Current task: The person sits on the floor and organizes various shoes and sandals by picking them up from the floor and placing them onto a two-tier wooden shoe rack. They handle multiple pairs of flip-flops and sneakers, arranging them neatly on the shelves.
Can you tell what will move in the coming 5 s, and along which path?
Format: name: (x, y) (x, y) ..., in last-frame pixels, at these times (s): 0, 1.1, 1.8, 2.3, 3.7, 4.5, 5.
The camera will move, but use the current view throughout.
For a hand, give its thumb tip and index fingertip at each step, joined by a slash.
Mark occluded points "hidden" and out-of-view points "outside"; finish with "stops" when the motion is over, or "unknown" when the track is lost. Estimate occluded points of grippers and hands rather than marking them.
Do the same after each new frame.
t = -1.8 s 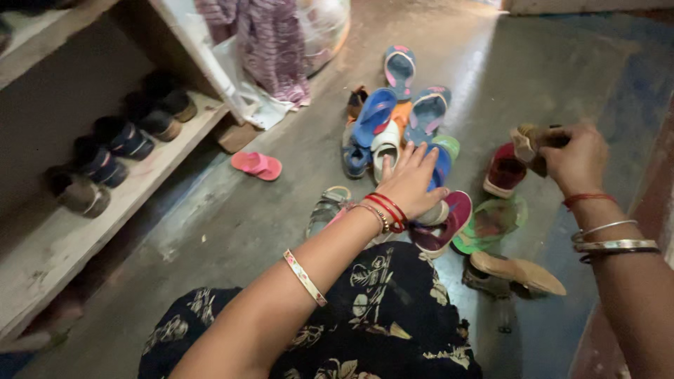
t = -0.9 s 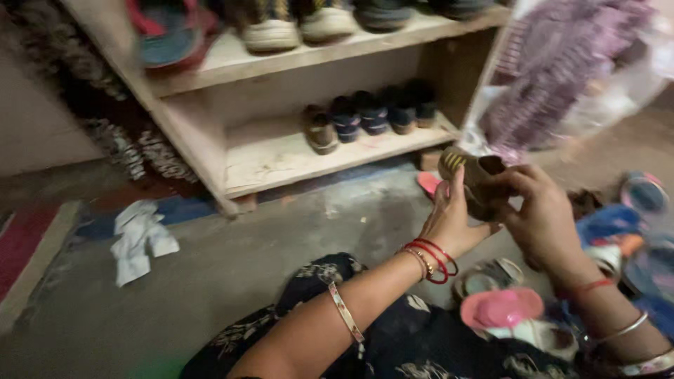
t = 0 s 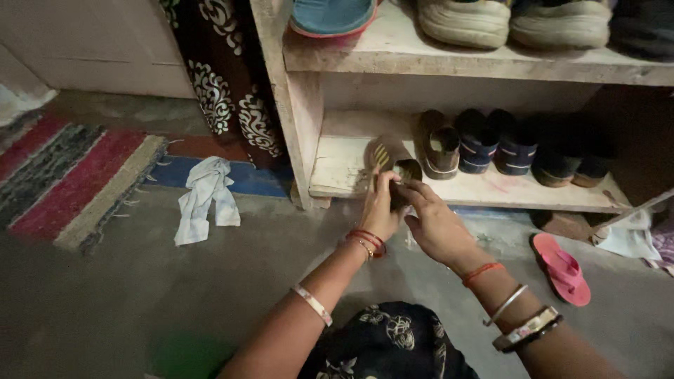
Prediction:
small brown shoe with yellow stripes: (393, 168) (401, 140) stops
small blue and grey laced sneaker: outside outside outside outside outside (553, 297) (372, 172)
left hand: (406, 206)/(395, 176) (409, 183)/(387, 140) outside outside outside (533, 326)/(506, 264) (374, 196)/(355, 179)
right hand: (410, 221)/(399, 186) (456, 208)/(459, 168) outside outside outside (617, 312)/(615, 274) (415, 253)/(409, 216)

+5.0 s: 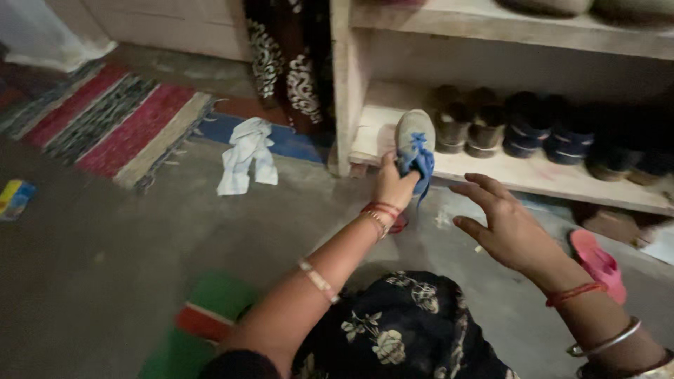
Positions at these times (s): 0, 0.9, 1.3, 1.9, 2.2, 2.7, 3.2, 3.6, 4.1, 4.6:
small blue and grey laced sneaker: (416, 147) (413, 122) (412, 116) (409, 124) stops
left hand: (416, 171)/(398, 153) (418, 135)/(403, 111) (433, 151)/(418, 116) (658, 288)/(661, 210) outside outside outside outside outside outside
right hand: (458, 222)/(456, 186) (418, 210)/(419, 175) (458, 212)/(462, 175) outside outside outside outside outside outside outside

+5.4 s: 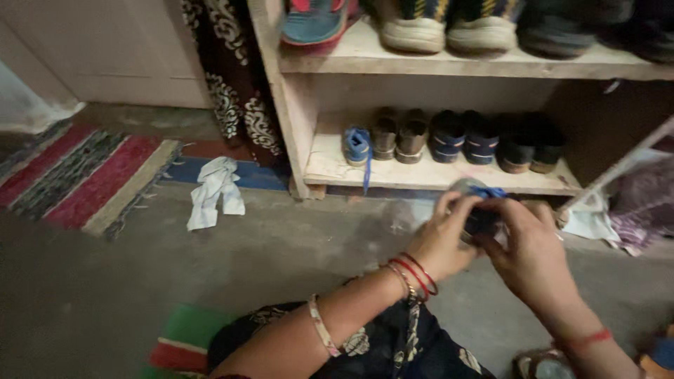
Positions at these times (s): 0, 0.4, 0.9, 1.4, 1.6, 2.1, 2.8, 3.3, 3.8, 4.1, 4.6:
small blue and grey laced sneaker: (477, 208) (357, 144) (332, 145) (341, 138) (334, 136) (327, 147) stops
left hand: (480, 251)/(477, 199) (356, 183)/(351, 149) (333, 177)/(325, 149) (332, 154)/(334, 138) (342, 164)/(336, 135) (468, 227)/(463, 175) outside outside outside outside outside
right hand: (481, 241)/(486, 204) (358, 207)/(346, 165) (334, 192)/(329, 158) (351, 199)/(349, 167) (369, 196)/(366, 162) (497, 221)/(504, 180) outside outside outside outside outside

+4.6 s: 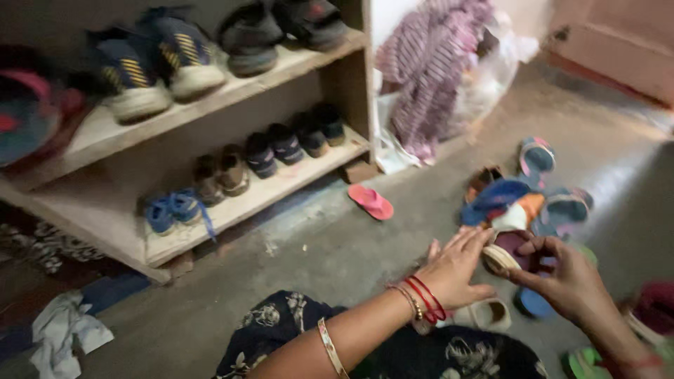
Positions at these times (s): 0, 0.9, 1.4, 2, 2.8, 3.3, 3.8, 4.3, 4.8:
maroon shoe with white sole: (513, 251) (356, 112) (345, 71) (289, 147) (171, 183) (178, 179) (177, 186) stops
left hand: (495, 296)/(490, 230) (361, 164)/(349, 102) (340, 169)/(298, 102) (313, 205)/(271, 160) (186, 221)/(143, 205) (193, 218)/(164, 201) (234, 214)/(204, 188) (334, 223)/(312, 183) (432, 248)/(423, 195)
right hand: (509, 274)/(522, 256) (385, 160)/(398, 100) (364, 116)/(377, 69) (303, 176)/(311, 140) (172, 208)/(173, 178) (184, 201)/(182, 170) (224, 206)/(220, 171) (323, 208)/(314, 171) (430, 217)/(442, 182)

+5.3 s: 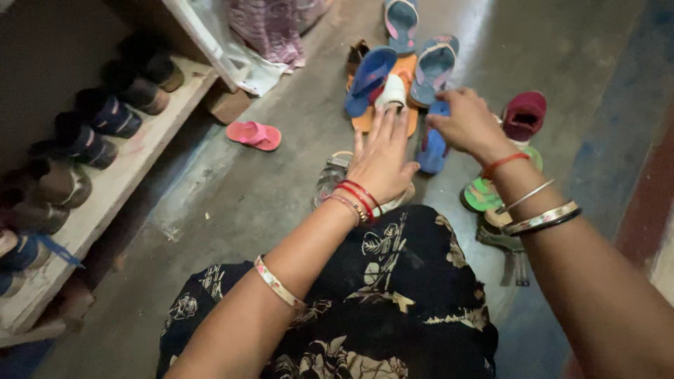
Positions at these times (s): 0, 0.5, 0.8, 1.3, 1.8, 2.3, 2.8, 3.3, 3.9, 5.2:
maroon shoe with white sole: (523, 117) (516, 115) (509, 116) (488, 114) (335, 100) (106, 197) outside outside outside outside
left hand: (416, 168)/(400, 109) (451, 180)/(450, 126) (448, 182)/(445, 131) (433, 174)/(425, 117) (348, 158)/(306, 100) (153, 227)/(93, 199) outside outside outside (326, 192)/(297, 147)
right hand: (429, 121)/(440, 96) (482, 147)/(495, 135) (487, 149)/(496, 142) (473, 126)/(487, 118) (338, 125)/(339, 104) (127, 226)/(97, 207) outside outside outside (411, 119)/(402, 101)

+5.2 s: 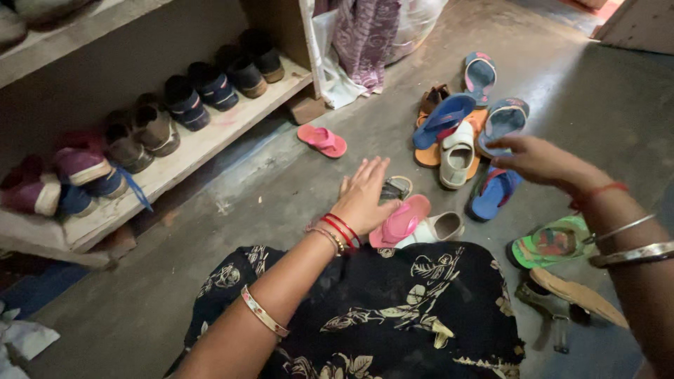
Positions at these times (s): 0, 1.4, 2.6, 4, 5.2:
small white shoe: (456, 156) (455, 156) (312, 116) (133, 70) (139, 90)
left hand: (399, 206)/(384, 159) (402, 209)/(390, 173) (351, 171)/(309, 107) (212, 121)/(162, 98) (260, 146)/(220, 120)
right hand: (492, 165)/(485, 148) (449, 190)/(453, 181) (339, 159)/(321, 115) (165, 95)/(140, 68) (240, 132)/(219, 106)

